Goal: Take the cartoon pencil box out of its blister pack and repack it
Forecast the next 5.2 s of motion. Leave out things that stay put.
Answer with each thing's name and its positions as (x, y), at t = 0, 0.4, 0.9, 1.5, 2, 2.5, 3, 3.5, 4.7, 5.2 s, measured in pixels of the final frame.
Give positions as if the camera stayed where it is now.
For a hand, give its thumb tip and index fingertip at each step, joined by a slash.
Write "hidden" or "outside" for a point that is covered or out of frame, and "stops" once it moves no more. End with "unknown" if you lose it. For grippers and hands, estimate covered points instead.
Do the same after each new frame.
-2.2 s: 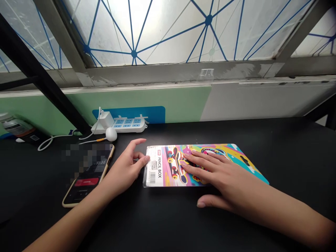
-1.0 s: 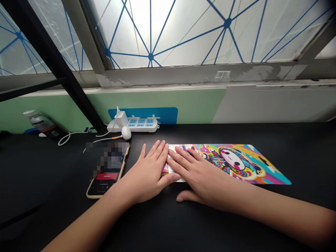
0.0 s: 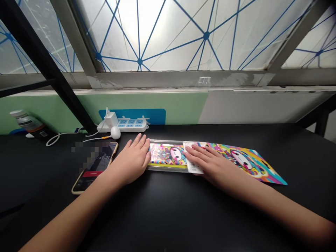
colorful cartoon backing card: (231, 162) (224, 156) (255, 159) (183, 182) (172, 168) stops
clear plastic blister tray: (171, 156) (166, 153) (159, 149) (172, 149) (172, 147) (172, 147) (168, 149) stops
green cartoon pencil box: (169, 155) (162, 153) (156, 147) (169, 147) (168, 144) (168, 146) (167, 146) (167, 138) (189, 197) (187, 190)
left hand: (150, 154)/(150, 142) (177, 160)/(172, 142) (165, 148)/(166, 139) (156, 144)/(158, 142) (159, 147)/(161, 142) (164, 176)/(164, 142) (159, 147)/(156, 135) (155, 144)/(150, 133) (152, 209)/(139, 166) (150, 200)/(144, 177)
right hand: (203, 165)/(182, 155) (195, 162)/(177, 152) (230, 161)/(208, 147) (137, 215)/(136, 184) (162, 158)/(162, 161) (178, 154)/(178, 140) (179, 154)/(180, 137) (184, 143)/(185, 136) (227, 168)/(213, 169) (241, 221)/(213, 174)

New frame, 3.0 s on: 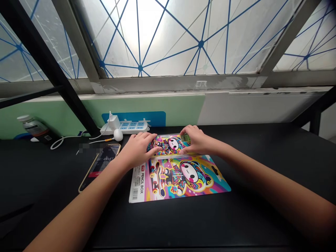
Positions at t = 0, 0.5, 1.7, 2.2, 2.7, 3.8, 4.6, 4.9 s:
green cartoon pencil box: (168, 146) (168, 138) (189, 192) (188, 186) (184, 183) (178, 182) (178, 185) (183, 182)
left hand: (160, 147)/(158, 136) (157, 144)/(152, 134) (155, 205)/(142, 164) (153, 195)/(147, 176) (154, 193)/(150, 181) (153, 195)/(141, 163) (141, 188)/(147, 171) (150, 198)/(146, 169)
right hand: (180, 153)/(180, 138) (184, 142)/(184, 136) (224, 165)/(212, 166) (238, 212)/(211, 171) (217, 180)/(213, 161) (190, 181)/(184, 167) (200, 217)/(189, 203) (238, 240)/(214, 181)

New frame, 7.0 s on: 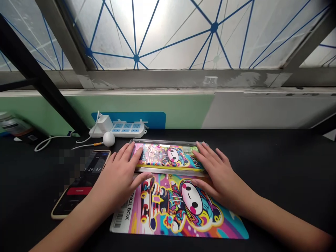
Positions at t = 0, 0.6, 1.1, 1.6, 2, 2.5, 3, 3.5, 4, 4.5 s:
colorful cartoon backing card: (177, 205) (177, 200) (183, 204) (206, 237) (232, 184) (239, 182) (247, 182) (249, 180) (229, 192) (240, 191)
clear plastic blister tray: (171, 158) (171, 158) (166, 156) (162, 163) (164, 171) (167, 177) (169, 180) (169, 181) (188, 200) (199, 210)
green cartoon pencil box: (168, 157) (162, 154) (160, 153) (157, 158) (156, 164) (159, 169) (160, 171) (159, 171) (172, 187) (174, 188)
left hand: (149, 170)/(141, 147) (153, 172)/(149, 152) (156, 168)/(152, 149) (150, 163)/(150, 155) (153, 170)/(155, 159) (154, 174)/(159, 162) (152, 177)/(157, 164) (151, 178)/(157, 164) (169, 193)/(174, 178) (135, 156)/(147, 148)
right hand: (193, 176)/(191, 152) outside/(171, 192) (183, 203)/(186, 180) (197, 194)/(210, 192) (217, 160)/(226, 166) (213, 165)/(223, 168) (223, 162)/(228, 165) (223, 161)/(229, 164) (206, 167)/(211, 170) (218, 181)/(213, 167)

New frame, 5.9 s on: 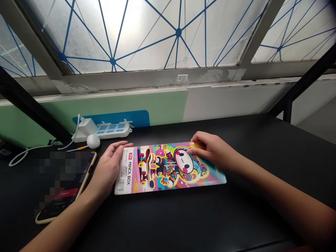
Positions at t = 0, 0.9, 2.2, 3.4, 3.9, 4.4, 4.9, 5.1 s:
colorful cartoon backing card: (169, 167) (163, 179) (168, 157) (164, 161) (165, 162) (180, 159) (185, 157) (185, 157)
clear plastic blister tray: hidden (160, 169) (164, 171) hidden hidden hidden (112, 160) (112, 161)
green cartoon pencil box: hidden (159, 164) (162, 171) hidden hidden (125, 175) (133, 170) (137, 168)
left hand: (126, 145)/(126, 144) (142, 176)/(142, 151) (140, 175)/(139, 172) (136, 188)/(140, 151) (135, 189)/(138, 149) (135, 190)/(139, 150) (134, 184)/(143, 153) (143, 186)/(146, 151)
right hand: (186, 150)/(195, 148) (192, 175)/(172, 159) (180, 170)/(174, 161) (127, 205)/(122, 173) (138, 213)/(121, 172) (170, 202)/(147, 165) (174, 186)/(165, 160) (152, 198)/(139, 163)

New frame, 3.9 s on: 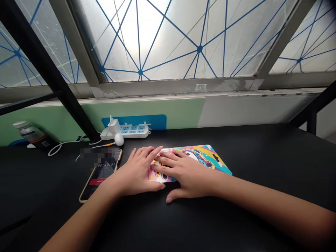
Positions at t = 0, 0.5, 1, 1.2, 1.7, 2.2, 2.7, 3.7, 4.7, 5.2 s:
colorful cartoon backing card: (185, 163) (198, 161) (203, 160) (204, 160) (215, 157) (245, 161) (220, 214) (182, 185) (179, 171) (179, 171)
clear plastic blister tray: hidden hidden (140, 156) (140, 157) (165, 163) (169, 161) (175, 158) (178, 152) (174, 154) (178, 157)
green cartoon pencil box: hidden (151, 171) (158, 167) (161, 165) (168, 161) (167, 159) (170, 153) stops
left hand: (160, 184)/(162, 149) (160, 185)/(162, 150) (159, 180)/(166, 153) (167, 182)/(170, 151) (172, 185)/(168, 153) (161, 166)/(162, 151) (164, 160)/(166, 147) (164, 156)/(167, 147) (165, 156)/(164, 145) (159, 152)/(154, 139)
right hand: (166, 204)/(150, 167) (195, 198)/(173, 163) (196, 185)/(186, 161) (176, 194)/(164, 161) (189, 177)/(174, 160) (227, 163)/(203, 158) (173, 243)/(156, 216) (140, 209)/(135, 189) (187, 158)/(184, 144) (187, 161)/(188, 145)

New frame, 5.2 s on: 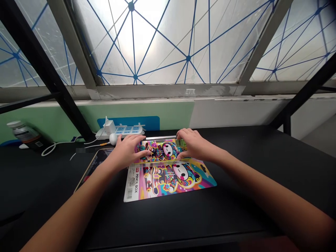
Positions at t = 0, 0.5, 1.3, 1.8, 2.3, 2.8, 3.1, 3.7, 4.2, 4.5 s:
green cartoon pencil box: (162, 150) (161, 148) (169, 188) (175, 189) (176, 190) (175, 186) (175, 186) (170, 187) (169, 184) (168, 184)
left hand: (150, 150)/(147, 138) (149, 151)/(145, 143) (143, 201)/(140, 172) (144, 201)/(133, 167) (144, 202)/(131, 167) (142, 194)/(138, 176) (145, 194)/(144, 183) (145, 203)/(134, 166) (144, 199)/(134, 166) (127, 192)/(137, 173)
right hand: (176, 158)/(177, 143) (178, 148)/(178, 142) (198, 203)/(196, 189) (205, 186)/(198, 171) (207, 170)/(200, 167) (206, 192)/(200, 173) (204, 175)/(199, 162) (189, 174)/(186, 170) (168, 169)/(168, 170) (172, 181)/(172, 177)

